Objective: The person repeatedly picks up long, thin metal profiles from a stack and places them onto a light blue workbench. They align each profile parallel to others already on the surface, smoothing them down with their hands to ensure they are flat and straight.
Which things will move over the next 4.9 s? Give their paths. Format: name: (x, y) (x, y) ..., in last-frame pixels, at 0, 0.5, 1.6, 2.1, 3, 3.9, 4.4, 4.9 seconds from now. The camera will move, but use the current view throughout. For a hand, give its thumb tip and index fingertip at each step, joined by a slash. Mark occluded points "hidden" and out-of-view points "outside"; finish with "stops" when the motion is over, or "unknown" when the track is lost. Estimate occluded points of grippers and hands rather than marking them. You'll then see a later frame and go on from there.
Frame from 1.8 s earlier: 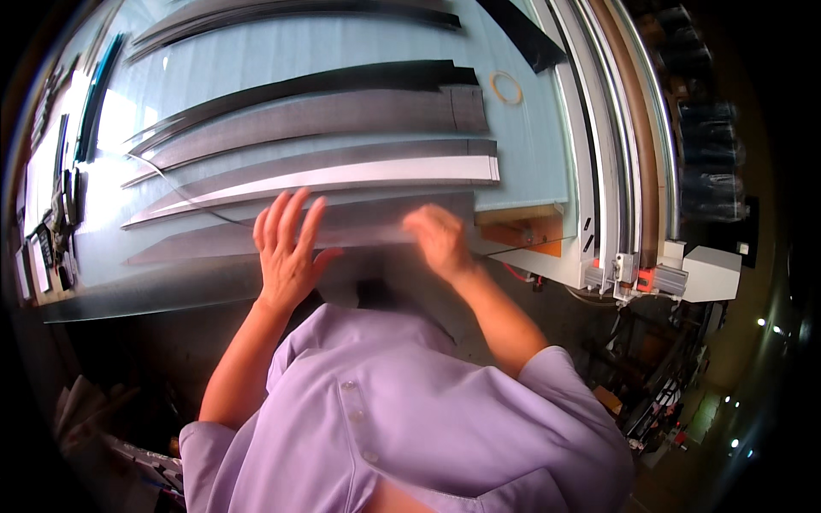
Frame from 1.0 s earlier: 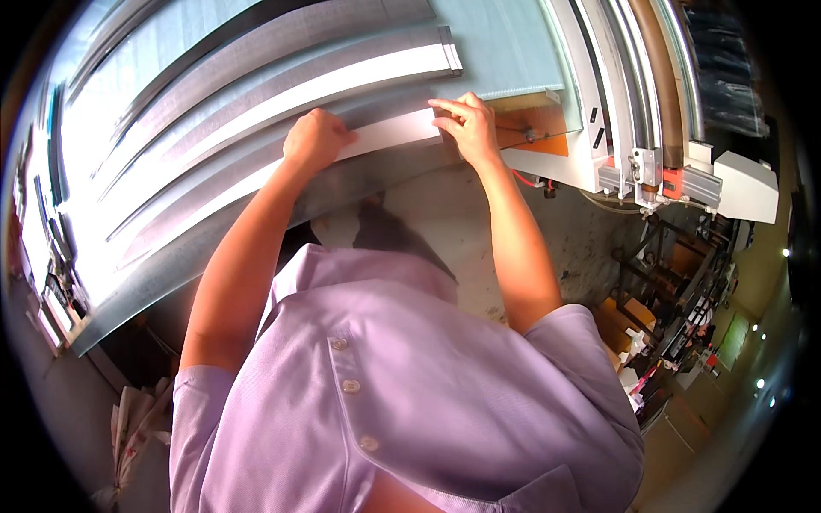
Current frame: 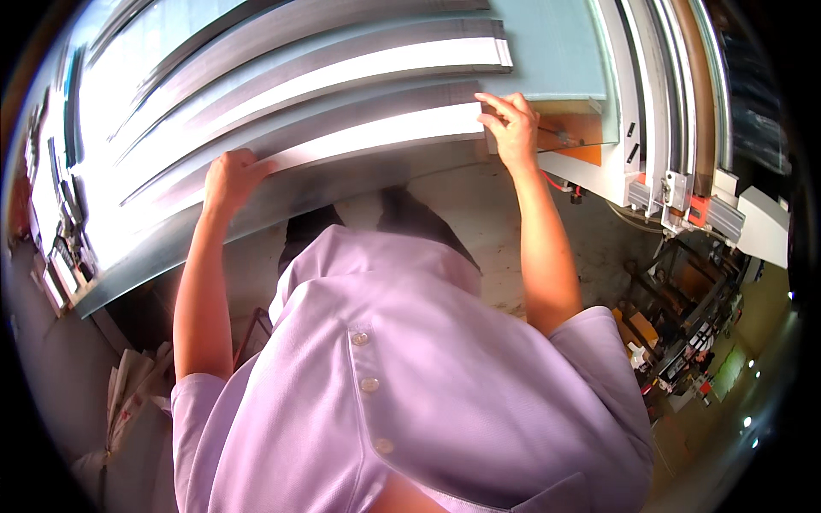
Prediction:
wide gray tapered strip: (321, 127) (321, 127) (321, 127) (283, 148) (273, 153) (270, 152) (293, 144) (288, 81)
narrow white tapered strip: (321, 147) (313, 149) (319, 148) (308, 159) (299, 164) (289, 163) (308, 155) (300, 97)
left hand: (274, 163)/(255, 176) (262, 165)/(245, 180) (266, 165)/(248, 179) (273, 170)/(254, 178) (196, 205)/(180, 218) (159, 221)/(155, 226) (222, 173)/(216, 168) (242, 135)/(222, 92)
right hand: (476, 118)/(478, 97) (481, 119)/(484, 96) (463, 157)/(479, 116) (414, 140)/(437, 136) (421, 139)/(443, 136) (418, 136)/(432, 123) (407, 109)/(407, 93) (405, 84)/(378, 40)

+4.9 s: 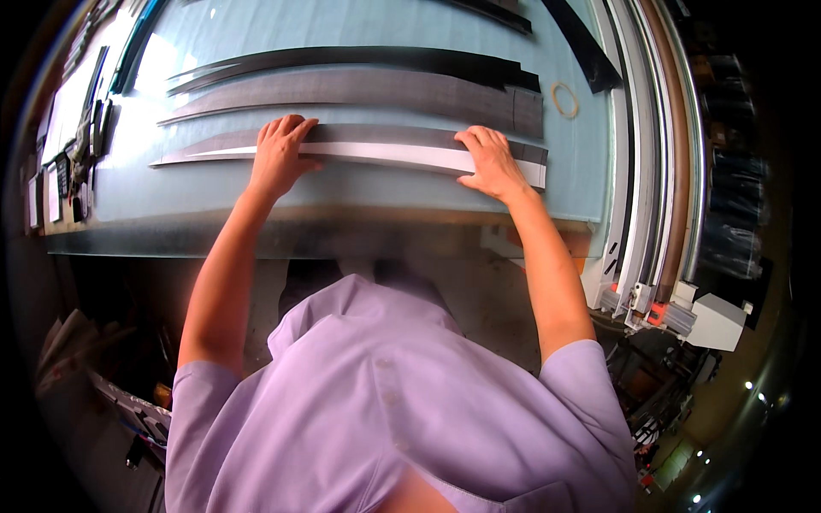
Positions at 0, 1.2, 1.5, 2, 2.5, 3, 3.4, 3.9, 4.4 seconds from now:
wide gray tapered strip: (366, 87) (363, 205) (355, 185) stops
narrow white tapered strip: hidden hidden hidden (368, 61) (383, 211) (392, 198) (389, 199) (386, 204) (373, 200)
left hand: (313, 164)/(314, 116) (308, 209)/(324, 185) (322, 227)/(329, 199) (335, 221)/(333, 183) (430, 216)/(411, 220) (454, 211)/(438, 215) (453, 210)/(438, 216) (451, 214)/(434, 206) (306, 195)/(284, 205)
right hand: (462, 177)/(459, 135) (484, 200)/(486, 194) (501, 90)/(501, 83) (491, 108)/(488, 105) (521, 216)/(517, 204) (511, 217)/(511, 203) stops

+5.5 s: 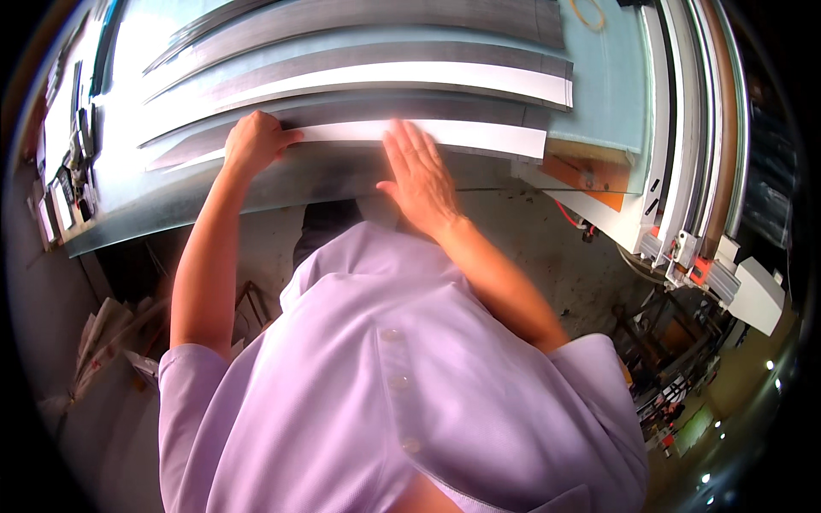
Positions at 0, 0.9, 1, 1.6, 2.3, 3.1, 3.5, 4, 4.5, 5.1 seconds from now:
wide gray tapered strip: (357, 110) (357, 110) (357, 110) (357, 110) (325, 117) (355, 61) (363, 58) (346, 55) stops
narrow white tapered strip: (357, 131) (337, 135) (328, 135) (311, 135) (315, 135) (354, 82) (365, 79) (353, 80) stops
left hand: (297, 134)/(275, 151) (248, 144)/(222, 156) (242, 148)/(218, 160) (181, 161)/(164, 170) (174, 156)/(167, 159) (309, 112)/(299, 58) (318, 107)/(318, 51) (306, 52)/(290, 26) (317, 47)/(316, 15) (333, 41)/(317, 10)

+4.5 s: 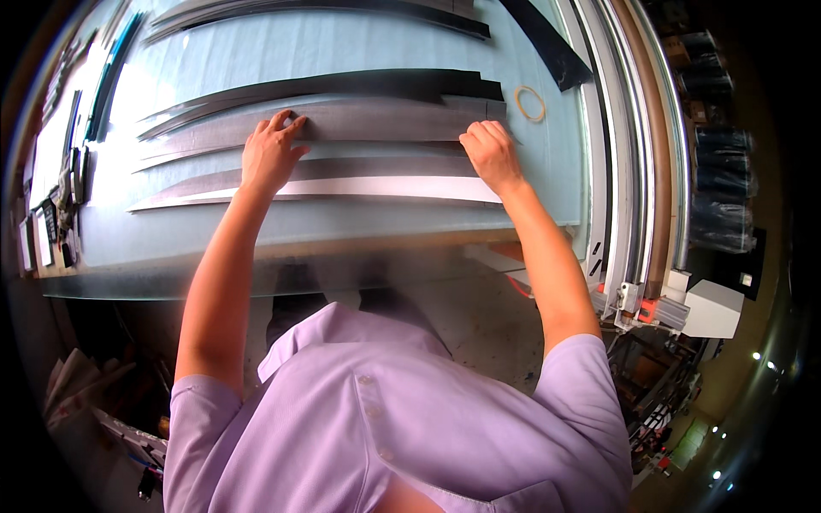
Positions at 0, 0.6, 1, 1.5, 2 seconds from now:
wide gray tapered strip: (340, 122) (346, 116) (367, 116) (324, 230) (324, 230)
narrow white tapered strip: hidden hidden hidden (331, 124) (308, 82)
left hand: (301, 148)/(303, 117) (316, 145)/(304, 112) (277, 134)/(291, 105) (293, 254)/(296, 223) (293, 251)/(291, 223)
right hand: (469, 139)/(471, 145) (459, 108)/(478, 105) (492, 132)/(508, 135) (459, 134)/(459, 127) (432, 93)/(431, 93)

